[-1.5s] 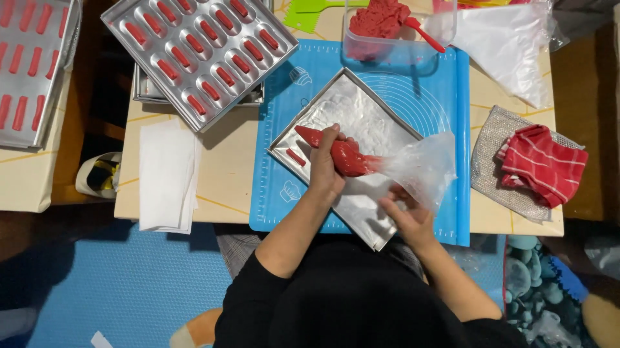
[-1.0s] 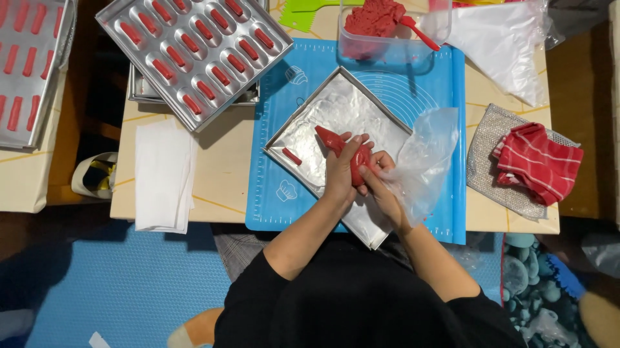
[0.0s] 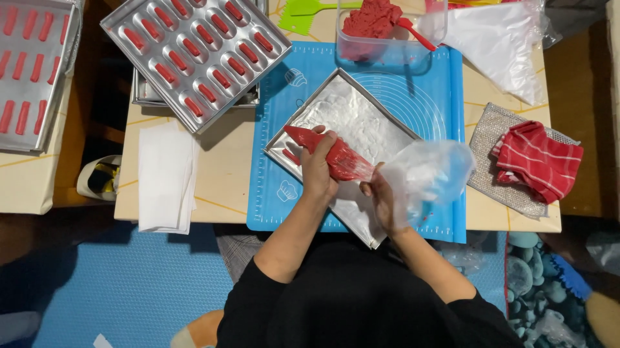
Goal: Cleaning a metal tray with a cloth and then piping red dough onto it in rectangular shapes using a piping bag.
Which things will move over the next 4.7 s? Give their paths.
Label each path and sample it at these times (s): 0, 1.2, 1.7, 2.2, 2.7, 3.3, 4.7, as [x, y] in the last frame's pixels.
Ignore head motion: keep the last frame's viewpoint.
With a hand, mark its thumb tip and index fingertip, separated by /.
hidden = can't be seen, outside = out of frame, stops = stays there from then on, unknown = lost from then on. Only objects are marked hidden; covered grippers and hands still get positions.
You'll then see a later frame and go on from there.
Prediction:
piping bag with red dough: [356, 166] [341, 151] [357, 157] [354, 163] [354, 167] [350, 166] [348, 158]
left hand: [337, 134]/[322, 129] [327, 129]/[297, 130] [325, 142]/[331, 129] [346, 139]/[338, 137] [362, 151]/[352, 148] [337, 137]/[324, 132] [325, 137]/[320, 132]
right hand: [374, 168]/[371, 178] [377, 163]/[376, 175] [416, 145]/[388, 167] [399, 147]/[387, 177] [393, 154]/[378, 180] [350, 182]/[373, 150] [386, 152]/[368, 144]

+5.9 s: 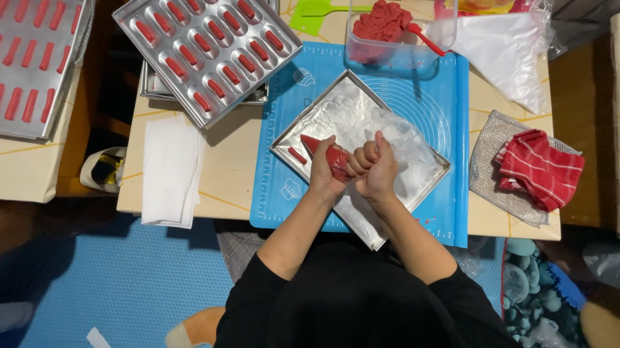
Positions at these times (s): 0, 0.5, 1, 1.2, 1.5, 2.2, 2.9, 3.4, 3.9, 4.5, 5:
piping bag with red dough: [345, 163] [345, 164] [345, 164] [345, 165] [345, 166] [347, 169] [351, 172] [353, 175] [354, 177] [362, 179] [369, 176]
left hand: [335, 137]/[335, 149] [331, 137]/[333, 150] [330, 136]/[334, 151] [330, 137]/[334, 150] [330, 138]/[334, 152] [333, 142]/[335, 156] [334, 145]/[337, 162] [336, 148]/[338, 166] [337, 149]/[338, 168] [343, 148]/[345, 167] [343, 149]/[346, 157]
right hand: [380, 133]/[377, 162] [382, 131]/[378, 161] [382, 131]/[379, 160] [382, 131]/[379, 161] [383, 132]/[380, 162] [387, 135]/[384, 165] [392, 140]/[387, 170] [395, 143]/[390, 174] [397, 146]/[390, 175] [406, 158]/[383, 169] [433, 61]/[470, 30]

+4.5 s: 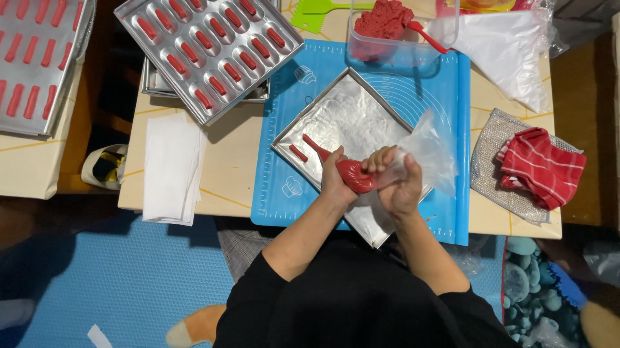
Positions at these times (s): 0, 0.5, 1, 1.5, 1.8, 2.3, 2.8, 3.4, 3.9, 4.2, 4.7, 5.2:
piping bag with red dough: [364, 176] [371, 173] [371, 174] [370, 174] [369, 175] [371, 174] [371, 174] [372, 177] [356, 210] [350, 213] [348, 213] [367, 169]
red spatula: [428, 38] [428, 38] [493, 15] [361, 103] [359, 104] [434, 18] [371, 98] [354, 114] [356, 116] [377, 95] [457, 26] [446, 38]
left hand: [346, 145]/[347, 164] [345, 145]/[348, 154] [346, 147]/[347, 156] [348, 145]/[346, 162] [347, 145]/[346, 163] [348, 148]/[347, 154] [347, 147]/[346, 158] [350, 149]/[347, 165] [334, 172]/[331, 191] [328, 174]/[327, 194] [327, 174]/[326, 193] [345, 135]/[339, 138]
right hand: [409, 155]/[386, 166] [436, 58]/[473, 26] [563, 6]/[555, 12] [388, 70]/[390, 72] [386, 71]/[386, 74] [464, 5]/[468, 7] [398, 77]/[402, 76] [371, 89]/[374, 84] [375, 92]/[379, 88] [404, 72]/[411, 74] [488, 24]/[496, 22] [548, 48]/[563, 39]

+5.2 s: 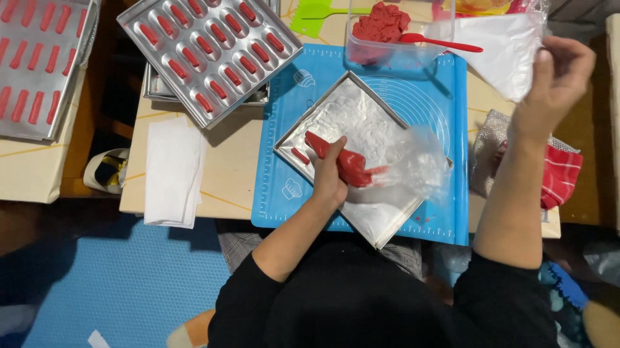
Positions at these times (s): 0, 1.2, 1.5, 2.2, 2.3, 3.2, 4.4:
piping bag with red dough: [366, 172] [380, 161] [363, 140] [373, 154] [377, 160] [366, 155] [362, 155]
left hand: [344, 139]/[338, 142] [385, 146]/[374, 139] [359, 129]/[341, 125] [361, 132]/[350, 131] [363, 139]/[356, 139] [363, 133]/[361, 142] [349, 128]/[352, 140]
right hand: [542, 52]/[556, 43] [372, 148]/[391, 152] [379, 151]/[380, 163] [397, 148]/[390, 129] [430, 156]/[395, 163] [418, 132]/[400, 162] [413, 126]/[395, 156]

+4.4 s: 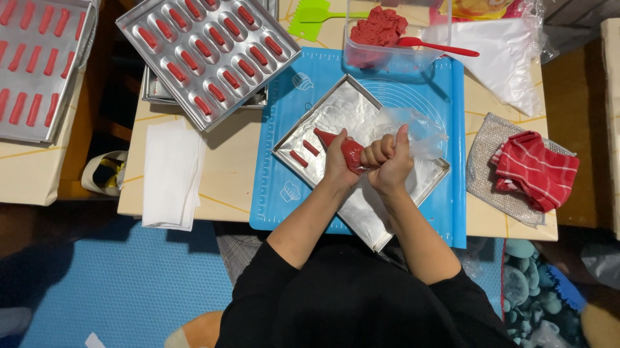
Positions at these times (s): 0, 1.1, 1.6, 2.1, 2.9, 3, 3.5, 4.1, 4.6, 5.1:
piping bag with red dough: [359, 156] [363, 160] [365, 163] [366, 166] [376, 169] [378, 169] [380, 173] [380, 173] [380, 174] [382, 197]
red spatula: [438, 46] [438, 46] [438, 46] [438, 46] [438, 46] [438, 46] [436, 48] [380, 102] [365, 107] [368, 104]
left hand: [347, 130]/[350, 141] [347, 136]/[352, 148] [350, 138]/[354, 150] [353, 139]/[356, 151] [359, 140]/[362, 152] [359, 140]/[362, 154] [361, 145]/[361, 152] [369, 139]/[369, 152] [369, 145]/[366, 156] [368, 164]/[363, 172]
right hand: [409, 127]/[392, 157] [416, 135]/[397, 164] [419, 137]/[399, 167] [422, 141]/[402, 170] [426, 152]/[396, 160] [473, 161]/[424, 134] [446, 47]/[451, 39] [407, 70]/[404, 82] [382, 74]/[383, 82] [388, 69]/[387, 80]

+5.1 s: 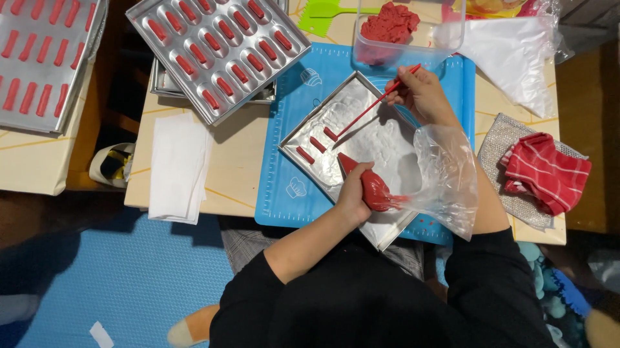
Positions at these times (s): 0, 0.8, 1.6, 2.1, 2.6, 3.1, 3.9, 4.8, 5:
piping bag with red dough: [389, 196] [387, 181] [382, 138] [389, 139] [396, 136] [371, 125] [374, 135] [374, 141] [372, 142]
red spatula: [378, 102] [469, 42] [460, 43] stops
left hand: [377, 163]/[370, 171] [375, 150]/[373, 154] [361, 104]/[348, 117] [382, 114]/[375, 113] [402, 130]/[387, 124] [358, 101]/[346, 102] [395, 131]/[375, 118] [385, 132]/[370, 123] [381, 134]/[368, 126]
right hand: [399, 67]/[399, 77] [503, 41]/[501, 43] [474, 96]/[476, 80] [381, 145]/[385, 149] [378, 142]/[397, 137] [427, 131]/[422, 139] [362, 134]/[359, 151] [361, 154]/[354, 151] [365, 159]/[356, 155]

